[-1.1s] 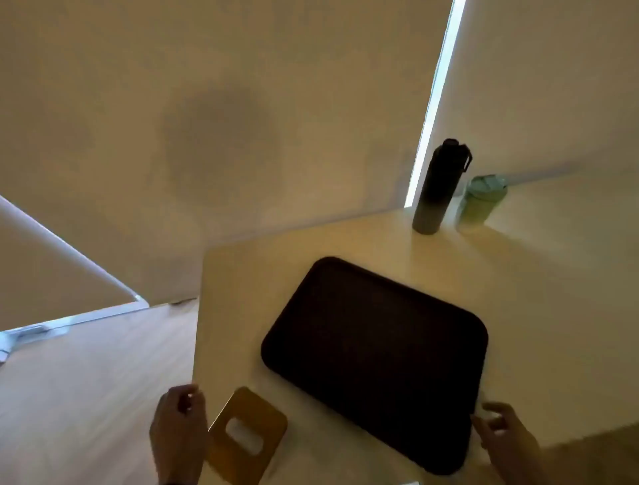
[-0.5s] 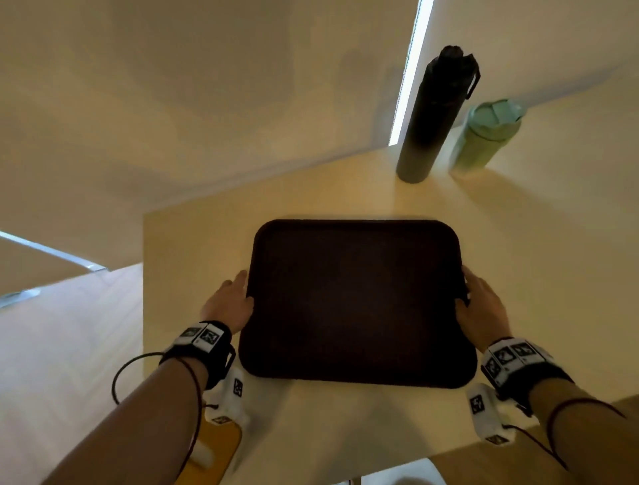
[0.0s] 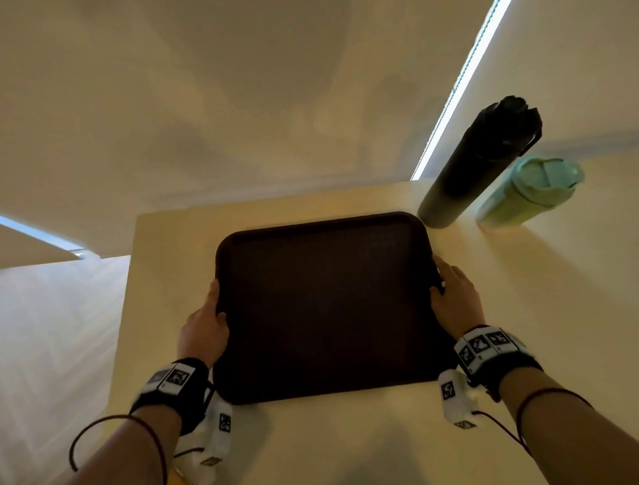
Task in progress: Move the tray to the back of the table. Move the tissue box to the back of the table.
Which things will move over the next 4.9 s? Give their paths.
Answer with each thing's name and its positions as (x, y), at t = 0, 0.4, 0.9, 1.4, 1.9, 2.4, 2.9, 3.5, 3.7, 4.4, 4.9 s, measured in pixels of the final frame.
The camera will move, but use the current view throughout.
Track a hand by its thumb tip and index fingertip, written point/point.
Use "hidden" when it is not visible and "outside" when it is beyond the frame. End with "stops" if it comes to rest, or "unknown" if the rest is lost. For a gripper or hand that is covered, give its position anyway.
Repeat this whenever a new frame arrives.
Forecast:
dark brown tray: (327, 305) (323, 277) (322, 265) (320, 265) (325, 257) stops
tissue box with wooden lid: (178, 478) (178, 478) (178, 478) (178, 478) (178, 478) (178, 478) (159, 473) (141, 263) (146, 239) (154, 226) (153, 225)
left hand: (221, 314)/(212, 277) (219, 285)/(212, 250) (219, 269)/(213, 236) (220, 271)/(214, 237) (194, 286)/(195, 280) (93, 461)/(108, 460) (111, 461)/(131, 452) (98, 245)/(106, 253) (106, 221)/(116, 230) (111, 212)/(121, 218) (107, 222)/(121, 212)
right hand: (434, 288)/(434, 254) (424, 258)/(424, 225) (422, 250)/(423, 219) (422, 249)/(423, 219) (401, 266)/(407, 244) (192, 484)/(200, 447) (168, 466)/(183, 432) (147, 245)/(152, 244) (149, 221)/(155, 222) (164, 209)/(184, 197) (159, 233)/(179, 223)

